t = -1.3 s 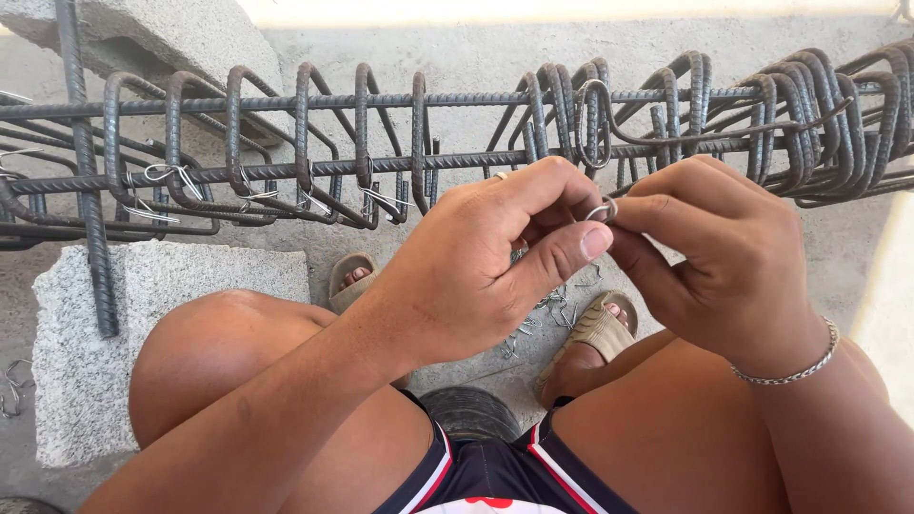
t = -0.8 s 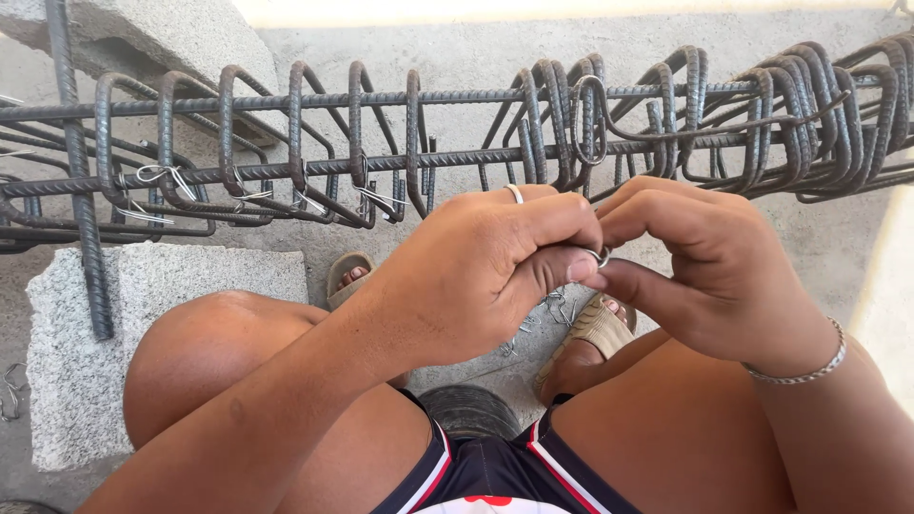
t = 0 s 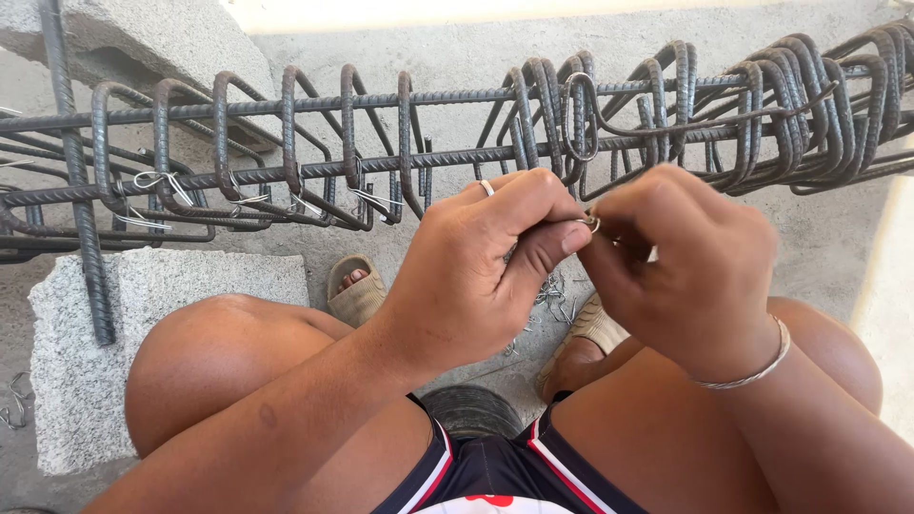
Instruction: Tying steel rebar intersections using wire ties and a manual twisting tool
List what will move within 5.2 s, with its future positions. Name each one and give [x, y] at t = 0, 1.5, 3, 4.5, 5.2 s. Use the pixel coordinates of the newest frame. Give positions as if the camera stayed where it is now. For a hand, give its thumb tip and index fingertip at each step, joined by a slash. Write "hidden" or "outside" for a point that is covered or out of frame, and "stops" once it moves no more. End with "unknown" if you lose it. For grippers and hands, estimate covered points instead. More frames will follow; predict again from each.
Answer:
thin silver tie wire: [593, 224] [583, 217] [583, 233] hidden [585, 275]
left hand: [581, 233]/[566, 245] [573, 250]/[566, 231] [566, 236]/[559, 197] [597, 288]/[582, 325] [589, 289]/[549, 323]
right hand: [584, 218]/[603, 228] [588, 252]/[587, 208] [584, 259]/[577, 250] [596, 295]/[600, 300] [607, 326]/[594, 312]

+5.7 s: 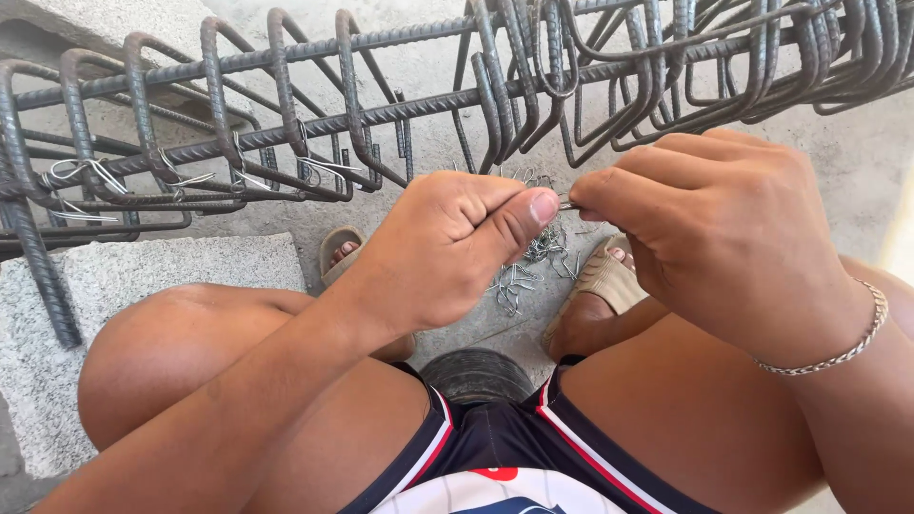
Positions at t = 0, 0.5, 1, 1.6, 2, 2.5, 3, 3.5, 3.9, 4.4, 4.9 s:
thin silver tie wire: [567, 207] [583, 208] [588, 213] [600, 235] [659, 163] [628, 195] [597, 186] [635, 122] [677, 96] [636, 114] [650, 123]
left hand: [544, 204]/[499, 268] [549, 218]/[537, 254] [551, 201]/[550, 205] [564, 188]/[551, 193] [599, 268]/[594, 174] [577, 247]/[573, 262] [495, 226]/[479, 268] [479, 163]/[487, 128] [530, 224]/[540, 158] [558, 223]/[556, 215] [543, 233]/[548, 232]
right hand: [630, 203]/[591, 201] [620, 234]/[619, 214] [593, 234]/[580, 202] [632, 208]/[621, 194] [644, 196]/[677, 167] [625, 187]/[637, 206] [595, 193]/[663, 200] [663, 189]/[645, 180] [686, 106]/[646, 142] [681, 92]/[629, 120] [669, 140]/[696, 89]

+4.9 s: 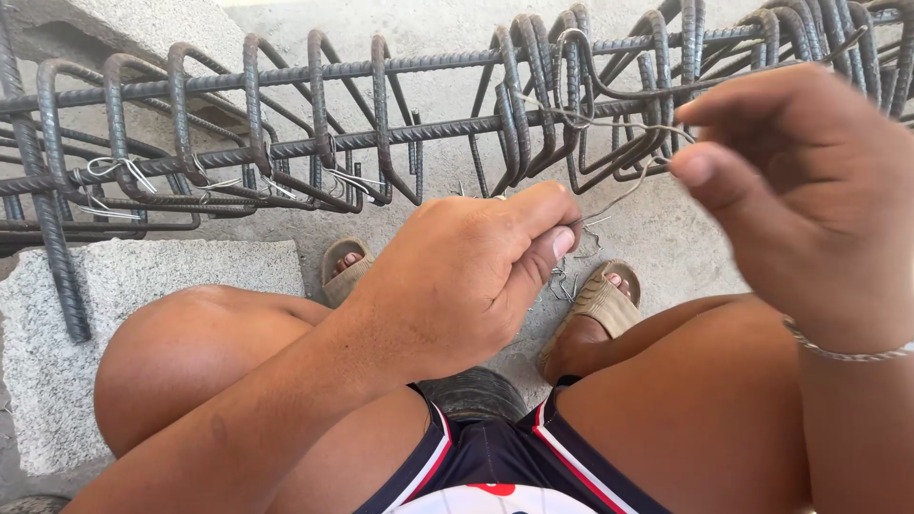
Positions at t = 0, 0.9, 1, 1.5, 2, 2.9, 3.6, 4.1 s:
thin silver tie wire: [660, 143] [577, 270] [586, 302] [558, 342] [609, 288] [604, 196] [618, 213] [616, 219]
left hand: [558, 241]/[563, 241] [527, 281]/[498, 284] [519, 308]/[482, 312] [450, 292]/[477, 312] [576, 253]/[593, 224] [582, 211]/[589, 194] [573, 228]/[574, 241] [571, 247]/[575, 220]
right hand: [675, 160]/[701, 114] [582, 285]/[610, 274] [588, 318]/[617, 300] [574, 398]/[595, 373] [607, 305]/[619, 295] [619, 214]/[623, 194] [633, 191]/[656, 206] [631, 219]/[649, 191]

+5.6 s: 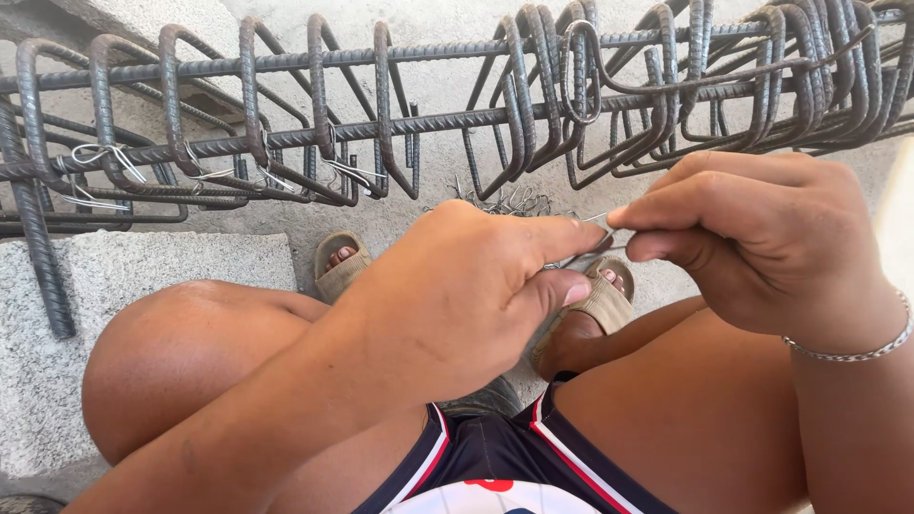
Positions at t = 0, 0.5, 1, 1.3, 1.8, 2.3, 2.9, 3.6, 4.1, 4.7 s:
thin silver tie wire: [600, 231] [618, 258] [630, 256] [625, 259] [621, 249] [627, 263] [631, 245] [631, 256] [650, 222] [645, 231]
left hand: [568, 286]/[602, 252] [564, 286]/[589, 284] [573, 265]/[584, 269] [570, 264]/[571, 274] [571, 266]/[550, 270] [587, 278]/[595, 293] [599, 285]/[616, 306] [610, 277]/[648, 313] [602, 243]/[615, 263] [607, 263]/[619, 268]
right hand: [622, 251]/[631, 226] [642, 272]/[648, 233] [669, 226]/[689, 214] [661, 233]/[701, 247] [672, 217]/[679, 213] [688, 247]/[637, 207] [666, 250]/[648, 216] [657, 252]/[612, 243] [726, 212]/[631, 178] [723, 226]/[638, 209]

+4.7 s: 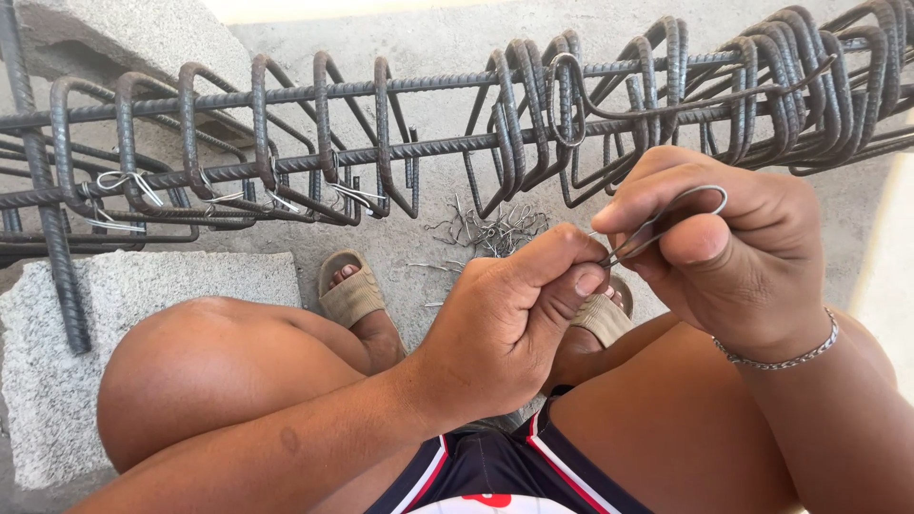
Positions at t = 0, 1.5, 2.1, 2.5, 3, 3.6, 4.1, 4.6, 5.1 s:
thin silver tie wire: [628, 247] [620, 219] [633, 219] [620, 225] [591, 251] [596, 240] [598, 244] [478, 217] [371, 193]
left hand: [595, 278]/[606, 282] [581, 266]/[599, 242] [570, 272]/[574, 284] [575, 295]/[587, 314] [570, 305]/[588, 339] [558, 281]/[561, 314] [560, 287]/[572, 296] [496, 247]/[499, 201] [326, 166]/[352, 171]
right hand: [697, 243]/[622, 227] [663, 200]/[623, 191] [673, 185]/[635, 175] [625, 200]/[614, 178] [586, 192]/[586, 177] [612, 238]/[597, 192] [614, 207]/[580, 230] [550, 244]/[550, 196] [558, 238]/[550, 198]

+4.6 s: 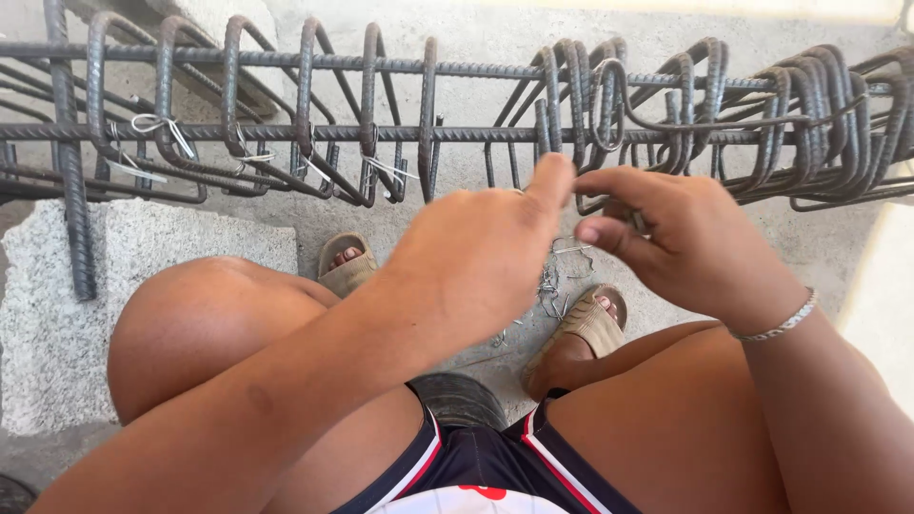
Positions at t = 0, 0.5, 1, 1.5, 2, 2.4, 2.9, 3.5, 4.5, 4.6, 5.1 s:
thin silver tie wire: [519, 203] [415, 169] [413, 120] [406, 119] [397, 152] [413, 127] [423, 125] [420, 130] [451, 95] [451, 98] [454, 107]
steel twisting hook with loop handle: [704, 127] [704, 127] [704, 127] [704, 127] [704, 127] [739, 103] [703, 117] [878, 174] outside outside hidden
left hand: [527, 236]/[535, 191] [378, 137]/[399, 146] [387, 119]/[386, 106] [404, 105]/[398, 89] [408, 97]/[407, 95] [417, 97]/[410, 110] [435, 93]/[429, 101] [425, 106]/[434, 103] [411, 174]/[422, 169] [412, 179]/[420, 174] [409, 195]/[425, 186]
right hand: [579, 237]/[581, 192] [583, 234]/[577, 195] [659, 174]/[670, 129] [625, 175]/[627, 137] [621, 172]/[625, 136] [611, 181]/[618, 132] [631, 146]/[642, 129] [809, 203]/[816, 177] outside outside outside/[777, 37]

